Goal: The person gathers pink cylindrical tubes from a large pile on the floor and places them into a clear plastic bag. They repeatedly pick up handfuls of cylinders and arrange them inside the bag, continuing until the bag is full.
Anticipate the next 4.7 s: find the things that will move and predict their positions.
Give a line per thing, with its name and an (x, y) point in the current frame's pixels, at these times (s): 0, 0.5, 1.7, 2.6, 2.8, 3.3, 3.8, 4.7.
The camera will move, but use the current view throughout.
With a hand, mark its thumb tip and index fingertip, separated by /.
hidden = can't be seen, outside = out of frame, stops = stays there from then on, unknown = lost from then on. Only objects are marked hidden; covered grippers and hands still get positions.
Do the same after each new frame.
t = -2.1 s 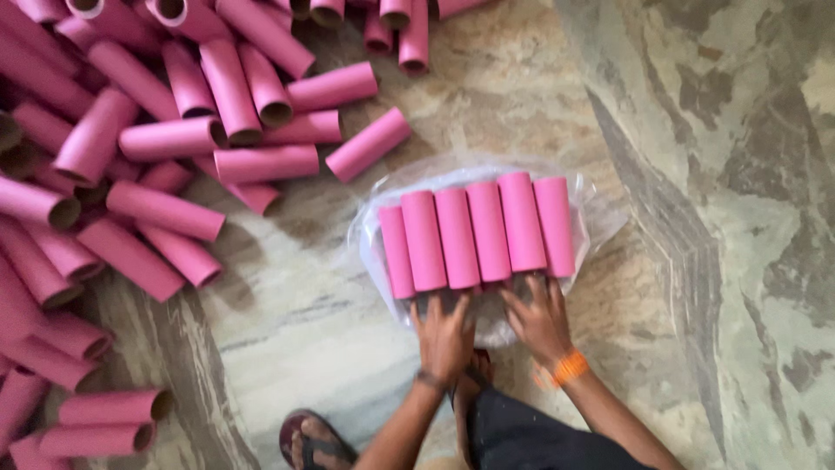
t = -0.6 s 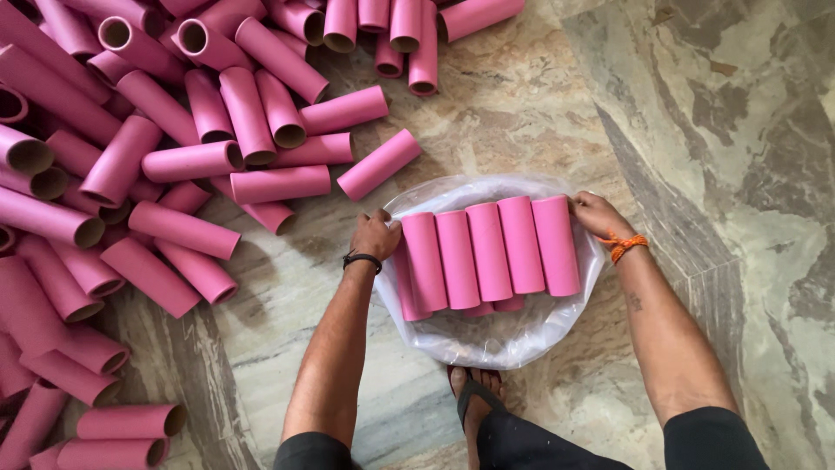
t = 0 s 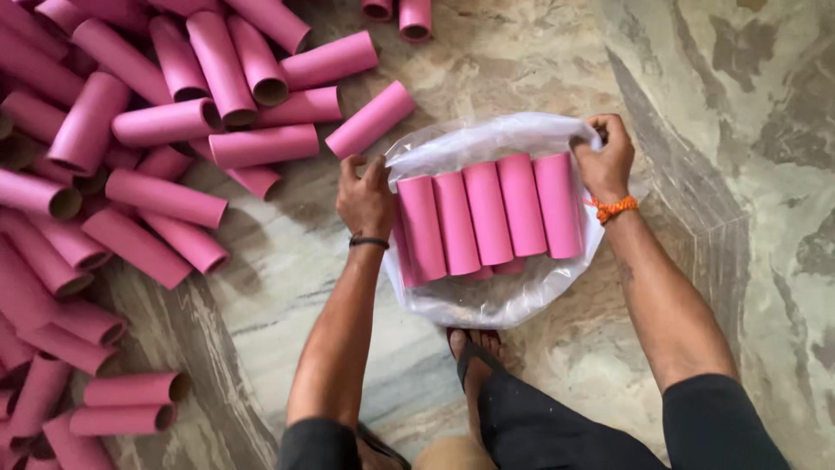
clear plastic bag: (491, 222) (487, 252) (562, 268) (520, 272) (525, 260) (513, 269) (520, 263) (487, 219)
row of pink tubes: (487, 218) (487, 218) (539, 312) (510, 275) (515, 270) (502, 277) (509, 261) (498, 259)
left hand: (383, 179)/(384, 171) (391, 271)/(372, 259) (443, 314)/(422, 288) (410, 308)/(396, 283) (411, 306)/(397, 279) (395, 309)/(383, 285) (396, 312)/(387, 287) (314, 282)/(311, 264)
right hand: (577, 149)/(590, 136) (590, 261)/(599, 235) (485, 325)/(474, 319) (444, 317)/(435, 276) (448, 300)/(455, 261) (431, 323)/(424, 277) (435, 321)/(423, 277) (685, 224)/(703, 206)

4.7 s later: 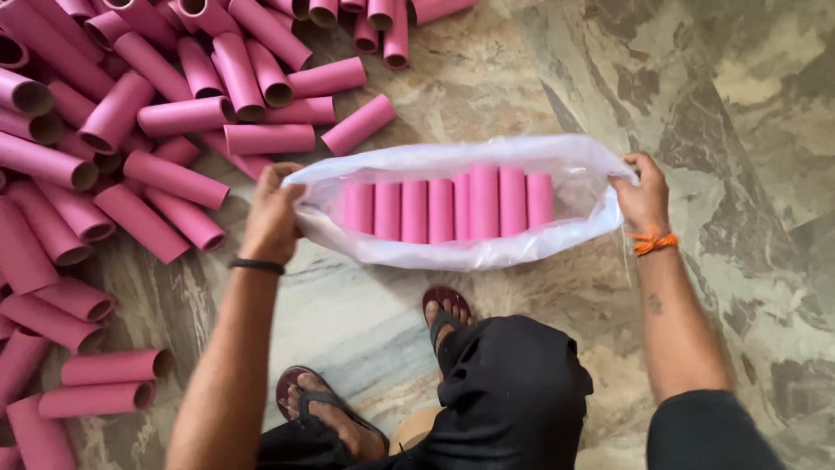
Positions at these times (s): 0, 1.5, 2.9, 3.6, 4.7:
clear plastic bag: (459, 204) (477, 222) stops
bunch of pink tubes: (347, 281) (159, 303) hidden (72, 293) (88, 366)
bunch of pink tubes: hidden hidden (176, 411) (249, 272) (238, 240)
left hand: (307, 195)/(306, 182) (170, 417)/(142, 413) outside (107, 320)/(110, 304) (132, 388)/(133, 372)
right hand: (614, 185)/(627, 170) (529, 257)/(532, 239) (220, 397)/(173, 407) (257, 279)/(261, 272) (248, 248)/(239, 244)

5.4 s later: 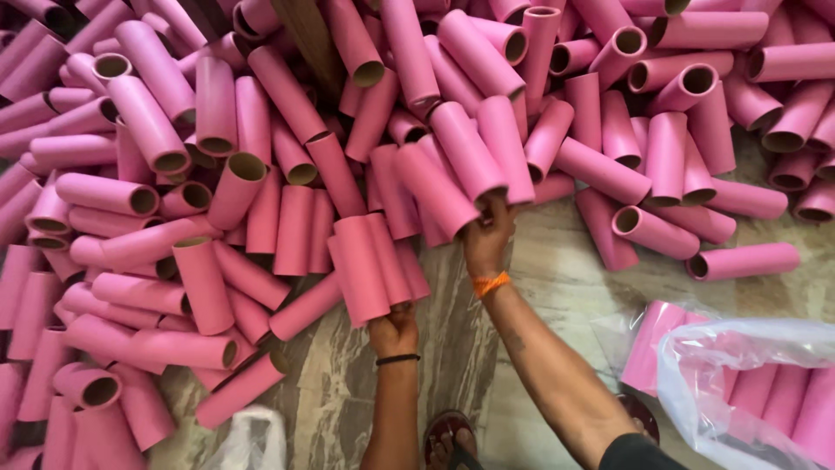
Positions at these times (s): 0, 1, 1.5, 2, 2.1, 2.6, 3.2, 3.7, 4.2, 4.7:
clear plastic bag: (737, 385) (737, 385) (737, 385) (737, 385) (737, 385) (722, 386) (732, 365) (803, 378) (833, 393) (813, 395)
bunch of pink tubes: (374, 265) (476, 407) outside (809, 385) (799, 395) outside stops
bunch of pink tubes: (467, 163) (581, 380) outside outside outside outside outside outside outside outside
left hand: (371, 298)/(373, 291) (463, 367)/(462, 362) outside (750, 445)/(750, 425) (745, 460)/(737, 437) (699, 327)/(666, 297) (688, 369)/(662, 336) (766, 332)/(739, 321) (768, 294)/(748, 295) (740, 371)/(721, 331)
right hand: (477, 223)/(480, 199) (584, 397)/(565, 381) outside (810, 457)/(827, 443) outside/(817, 463) outside outside outside outside outside

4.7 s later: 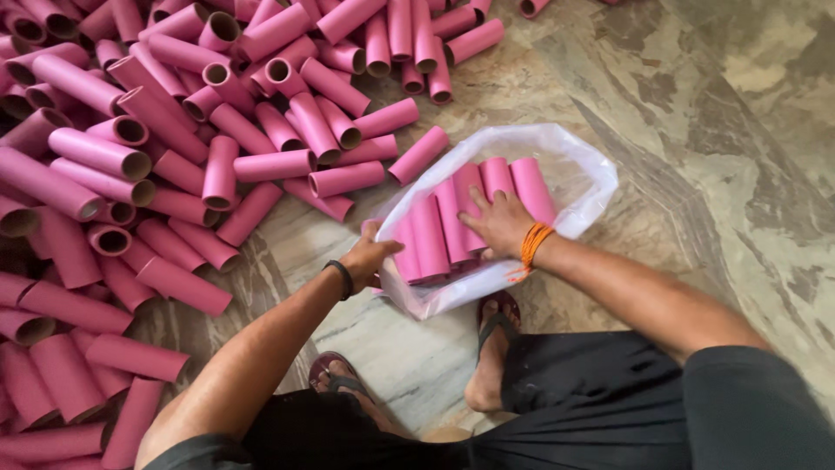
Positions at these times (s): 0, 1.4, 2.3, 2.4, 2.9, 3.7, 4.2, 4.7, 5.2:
clear plastic bag: (493, 219) (475, 202) (454, 230) (456, 232) (451, 237) (453, 225) (488, 214) (507, 213) (484, 181)
bunch of pink tubes: (431, 235) (406, 219) (440, 209) (440, 209) (440, 209) (440, 209) (440, 209) (440, 209) hidden
bunch of pink tubes: (502, 198) (497, 207) (498, 206) (503, 206) (505, 214) (546, 216) (546, 216) (546, 216) hidden
left hand: (395, 241)/(384, 224) (374, 209)/(361, 187) (530, 237)/(537, 201) (543, 242)/(550, 210) (556, 242)/(555, 231) (310, 183)/(310, 178) (370, 192)/(366, 172) (387, 214)/(362, 189) (292, 331)/(275, 316)
right hand: (483, 245)/(461, 212) (407, 263)/(404, 249) (589, 201)/(589, 187) (591, 199)/(590, 183) (583, 207)/(578, 186) (624, 193)/(621, 185) (658, 167)/(651, 169) (615, 173)/(636, 147) (401, 279)/(374, 255)

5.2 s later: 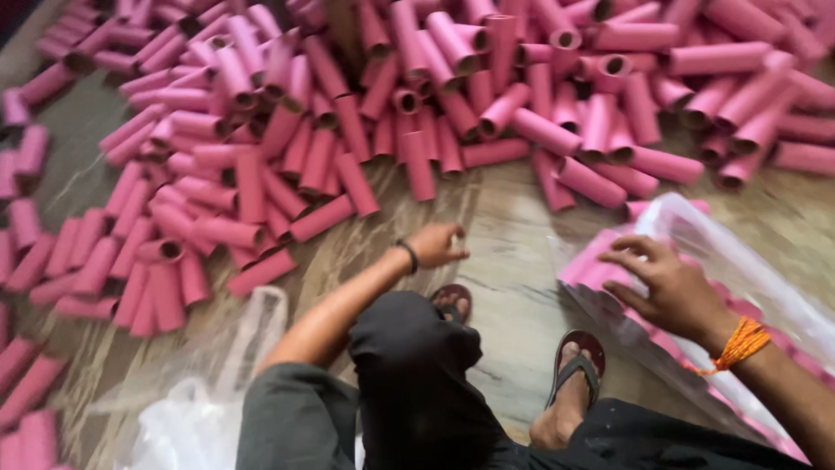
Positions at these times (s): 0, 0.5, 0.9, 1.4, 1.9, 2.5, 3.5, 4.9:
bunch of pink tubes: (417, 166) (417, 166) (417, 166) (318, 195) (347, 210) (327, 182) (336, 184) (327, 175)
bunch of pink tubes: hidden (440, 168) (440, 168) (456, 196) (471, 184) (397, 154) (450, 178) (453, 211)
left hand: (464, 255)/(458, 236) (398, 283)/(393, 274) (353, 205)/(334, 181) (317, 216)/(306, 207) (338, 227)/(337, 220) (322, 204)/(322, 202) (325, 205)/(328, 202) (316, 192)/(315, 190)
right hand: (606, 292)/(601, 257) (487, 258)/(476, 240) (408, 197)/(395, 166) (413, 167)/(422, 155) (432, 174)/(430, 177) (383, 115)/(375, 122) (424, 149)/(420, 151) (430, 191)/(431, 178)

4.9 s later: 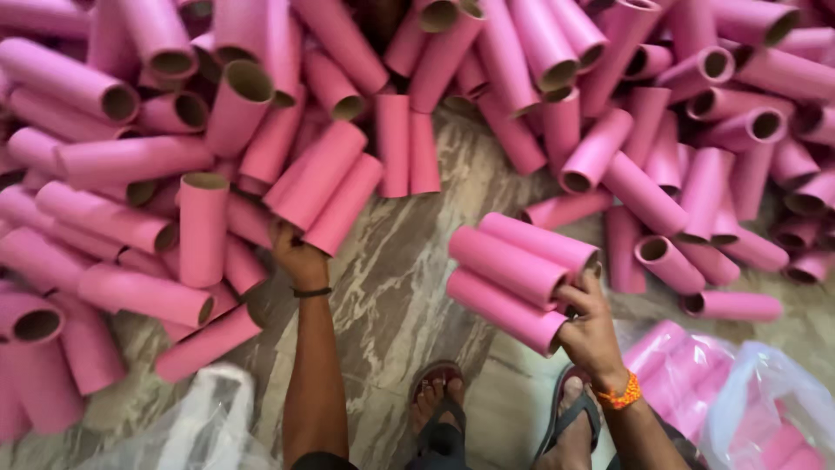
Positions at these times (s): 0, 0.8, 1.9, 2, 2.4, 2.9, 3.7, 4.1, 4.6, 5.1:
clear plastic bag: (731, 398) (731, 398) (731, 398) (731, 398) (731, 398) (731, 398) (685, 410) (790, 454) (816, 460) outside
bunch of pink tubes: (324, 187) (404, 364) outside outside outside outside stops
bunch of pink tubes: (519, 278) (589, 364) outside outside outside outside stops
left hand: (305, 220)/(304, 216) (372, 367)/(382, 351) outside outside outside (776, 452)/(801, 424) (754, 322)/(737, 290) (817, 353)/(802, 340) (774, 318)/(758, 297) (803, 324)/(772, 318)
right hand: (540, 318)/(547, 299) (570, 375)/(559, 358) outside outside outside outside (805, 453)/(793, 468) outside outside outside

